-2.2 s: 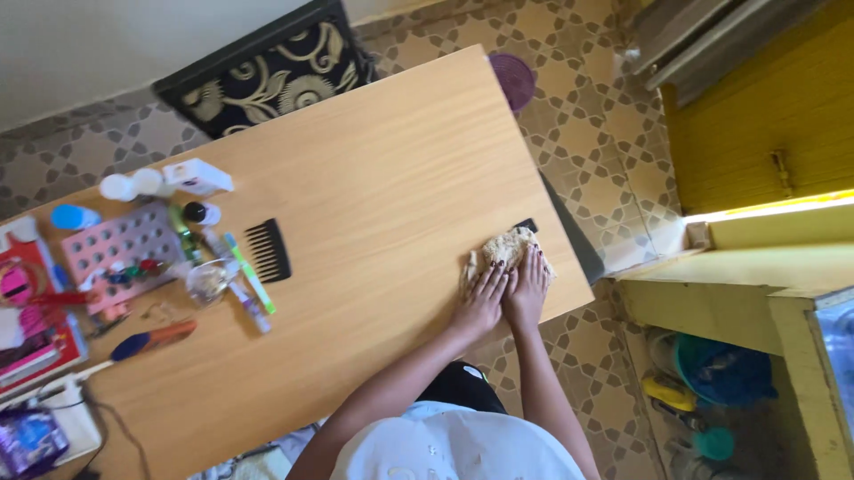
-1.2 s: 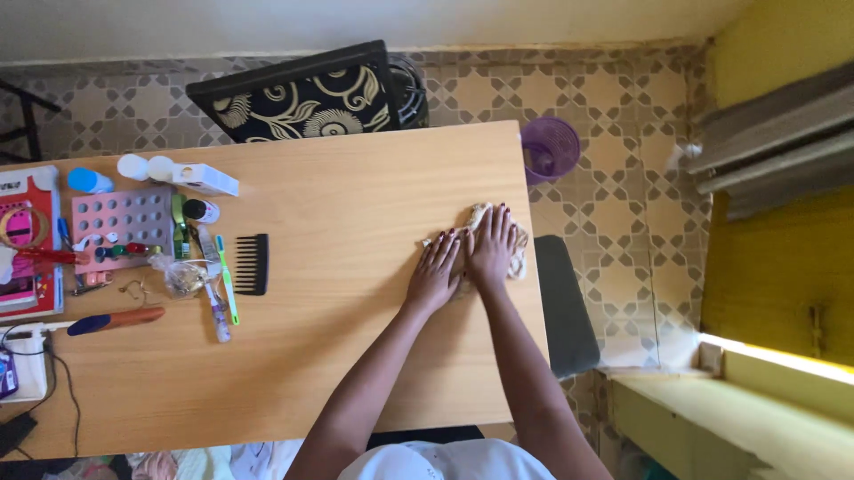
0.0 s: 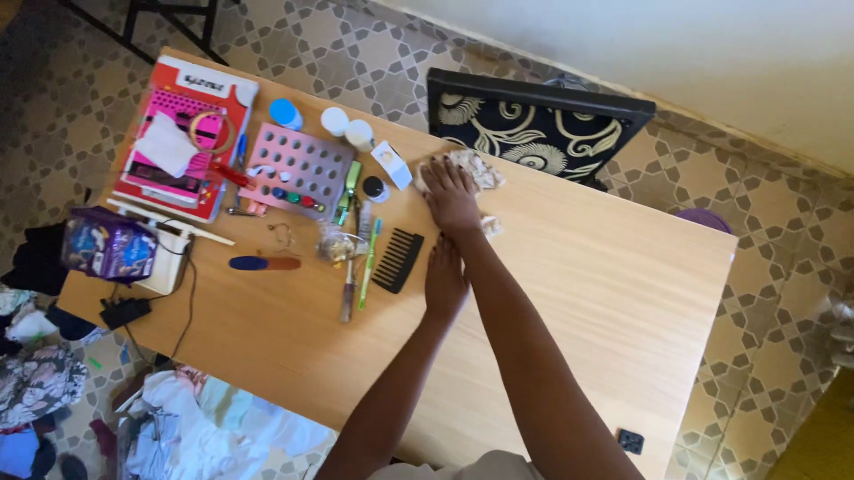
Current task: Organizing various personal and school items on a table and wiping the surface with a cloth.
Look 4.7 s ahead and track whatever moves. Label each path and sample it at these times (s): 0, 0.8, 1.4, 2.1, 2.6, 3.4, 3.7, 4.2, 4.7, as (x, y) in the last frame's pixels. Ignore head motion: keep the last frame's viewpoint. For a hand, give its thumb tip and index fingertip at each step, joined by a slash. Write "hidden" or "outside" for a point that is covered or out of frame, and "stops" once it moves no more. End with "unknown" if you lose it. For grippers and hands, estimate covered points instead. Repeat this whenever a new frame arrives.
beige cloth: (464, 187) (476, 253) (443, 339) (534, 345) (420, 324) (410, 349) (528, 379) (578, 416) (521, 400)
black wide-tooth comb: (398, 260) (392, 264) (412, 232) (430, 250) stops
left hand: (469, 263)/(452, 237) (415, 268)/(413, 248) (426, 233)/(427, 217) (507, 347)/(521, 328) (394, 328)/(403, 305) (400, 387)/(388, 352) (494, 388)/(506, 369) (545, 421)/(562, 398) (481, 395)/(509, 386)
right hand: (424, 197)/(423, 166) (445, 246)/(446, 222) (397, 363)/(400, 329) (515, 339)/(534, 315) (403, 321)/(416, 294) (389, 381)/(388, 350) (507, 401)/(515, 374) (555, 421)/(584, 412) (501, 412)/(522, 399)

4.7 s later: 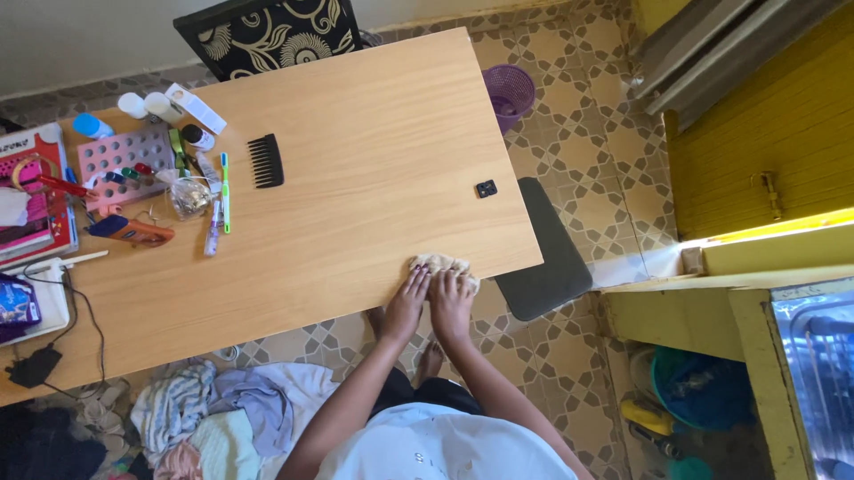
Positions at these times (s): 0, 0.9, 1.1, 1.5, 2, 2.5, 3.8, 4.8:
beige cloth: (443, 272) (357, 244) (355, 254) (364, 231) (373, 155) (473, 90) (334, 250) (210, 301)
left hand: (414, 292)/(428, 268) (356, 275)/(341, 241) (357, 265)/(352, 252) (335, 237)/(327, 223) (381, 209)/(363, 189) (447, 165)/(439, 147) (343, 274)/(338, 256) (232, 310)/(231, 305)
right hand: (433, 290)/(441, 269) (378, 267)/(372, 235) (377, 257)/(377, 235) (364, 272)/(360, 243) (365, 197)/(363, 170) (457, 106)/(470, 86) (346, 288)/(341, 257) (248, 338)/(233, 304)

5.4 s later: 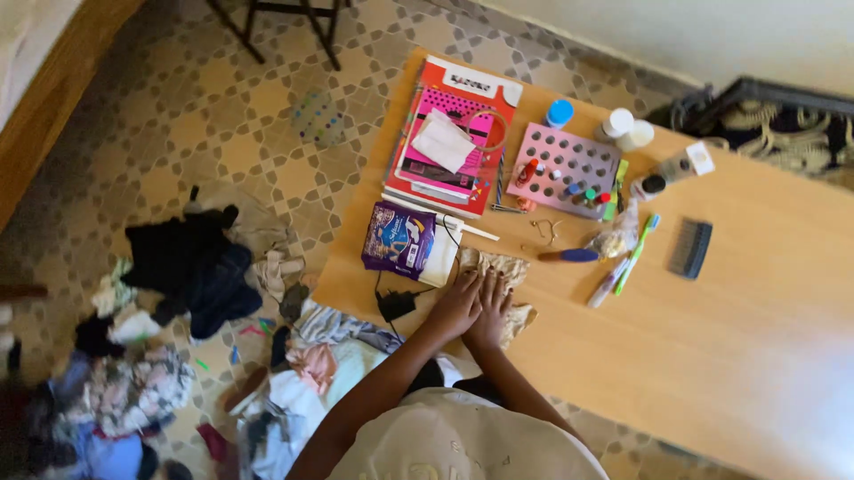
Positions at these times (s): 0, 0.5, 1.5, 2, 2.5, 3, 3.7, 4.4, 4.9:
purple sanitary pad pack: (399, 240) (399, 240) (401, 218) (426, 212) (448, 254) (645, 312) (721, 329) (741, 385) (741, 385)
white router with antennas: (436, 251) (436, 251) (434, 237) (464, 232) (500, 278) (696, 343) (736, 352) (722, 369) (722, 369)
black power adapter with cord: (396, 304) (396, 304) (396, 304) (407, 258) hidden hidden (804, 338) (809, 358) (809, 358)
left hand: (478, 303)/(478, 274) (412, 236)/(421, 222) (381, 209)/(381, 199) (395, 199)/(395, 185) (394, 230)/(407, 214) (566, 269)/(575, 252) (685, 290)/(677, 277) (621, 291)/(616, 265) (532, 251)/(510, 230)
right hand: (462, 301)/(479, 271) (446, 257)/(461, 238) (430, 232)/(457, 222) (457, 237)/(492, 218) (492, 276)/(516, 253) (680, 336)/(710, 316) (749, 346)/(747, 338) (788, 359)/(827, 356) (628, 254)/(650, 236)

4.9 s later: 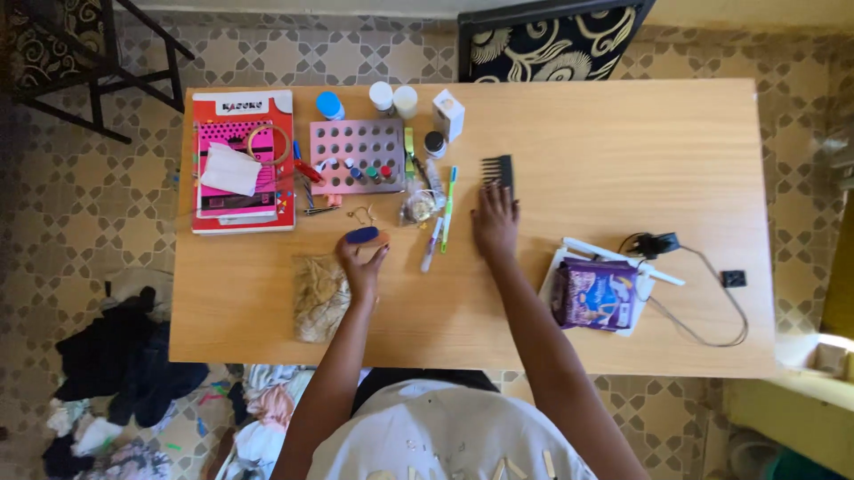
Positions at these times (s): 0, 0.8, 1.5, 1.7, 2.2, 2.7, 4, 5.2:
black wide-tooth comb: (498, 177) (561, 186) stops
brown lotion bottle with blue cap: (366, 239) (489, 225) (572, 166) stops
green toothbrush: (448, 209) (448, 209) (448, 209) (425, 203) (461, 204) (499, 201) (544, 213) (544, 213)
lilac toothbrush: (431, 245) (431, 245) (431, 245) (408, 255) hidden hidden (506, 245) (506, 245)
clear plastic bag of trinkets: (422, 205) (422, 205) (422, 205) (399, 215) (448, 216) (494, 223) (525, 221) (525, 221)
pink perforated tray with small bottles: (358, 156) (358, 156) (358, 156) (358, 156) (358, 156) (358, 156) (342, 175) (423, 172)
lime green stapler: (408, 152) (408, 152) (408, 152) (408, 152) (408, 152) (408, 152) (398, 167) (477, 178)
left hand: (386, 244)/(358, 232) (485, 241)/(478, 204) (392, 223)/(381, 205) (396, 230)/(389, 206) (450, 243)/(446, 215) (491, 247)/(488, 216) (334, 214)/(314, 205) (399, 207)/(385, 193)
right hand: (472, 209)/(484, 184) (479, 230)/(483, 219) (491, 235)/(519, 227) (414, 239)/(428, 213) (453, 242)/(458, 215) (499, 240)/(503, 216) (390, 212)/(410, 184) (455, 215)/(474, 190)

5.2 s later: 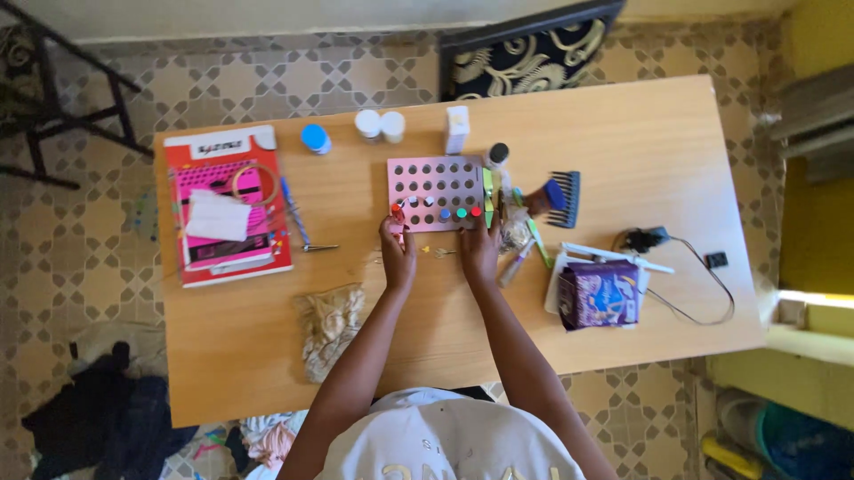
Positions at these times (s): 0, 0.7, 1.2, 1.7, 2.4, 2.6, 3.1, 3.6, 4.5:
pink perforated tray with small bottles: (436, 193) (479, 191) stops
lime green stapler: (488, 195) (528, 186) (541, 184) stops
tall white box: (456, 129) (456, 129) (456, 129) (456, 129) (456, 129) (456, 129) (456, 129) (451, 115) (560, 89)
bottle with light blue cap: (315, 139) (315, 139) (315, 139) (315, 139) (315, 139) (315, 139) (327, 126) (342, 119) (507, 105)
left hand: (408, 228)/(392, 215) (438, 231)/(424, 215) (433, 235)/(418, 219) (374, 210)/(357, 196) (326, 167)/(303, 155) (329, 158)/(307, 143) (361, 137)/(327, 117) (367, 139)/(330, 118) (508, 127)/(485, 93)
right hand: (463, 231)/(481, 205) (499, 229)/(513, 210) (516, 241)/(529, 219) (444, 217)/(450, 198) (351, 178)/(357, 148) (362, 159)/(370, 129) (400, 136)/(406, 93) (453, 132)/(478, 91) (549, 108)/(575, 77)

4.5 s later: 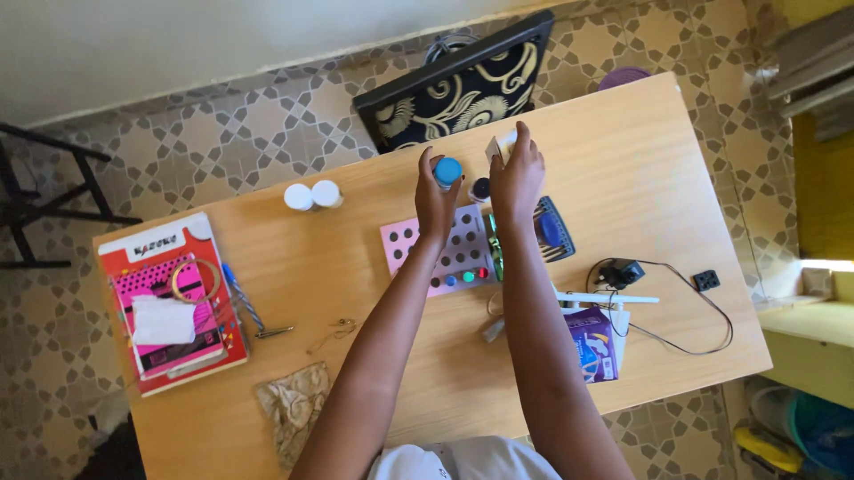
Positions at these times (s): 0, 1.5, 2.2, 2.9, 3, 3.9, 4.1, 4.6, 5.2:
tall white box: (502, 148) (520, 181) stops
bottle with light blue cap: (447, 172) (449, 205) stops
white pill bottle: (299, 197) (315, 205) (262, 236) (417, 204) (427, 204) (444, 200) stops
white pill bottle: (326, 195) (337, 205) (301, 231) (451, 174) (457, 167) (466, 173) stops
thin gold chain: (340, 328) (340, 328) (340, 328) (340, 328) (340, 328) (340, 328) (340, 328) (365, 333) (342, 341)
blue pen: (243, 296) (243, 296) (243, 296) (243, 296) (243, 296) (243, 296) (243, 296) (253, 314) (278, 313)
left hand: (461, 177)/(429, 147) (350, 205)/(339, 179) (309, 226)/(288, 204) (438, 207)/(431, 181) (445, 207)/(438, 181) (397, 210)/(385, 188) (342, 240)/(335, 227) (303, 299)/(296, 290) (365, 299)/(366, 293)
right hand: (499, 156)/(521, 121) (355, 214)/(341, 180) (313, 236)/(307, 206) (451, 184)/(459, 155) (456, 176)/(464, 147) (438, 188)/(447, 164) (376, 253)/(373, 243) (372, 311)/(379, 310) (338, 309)/(341, 305)

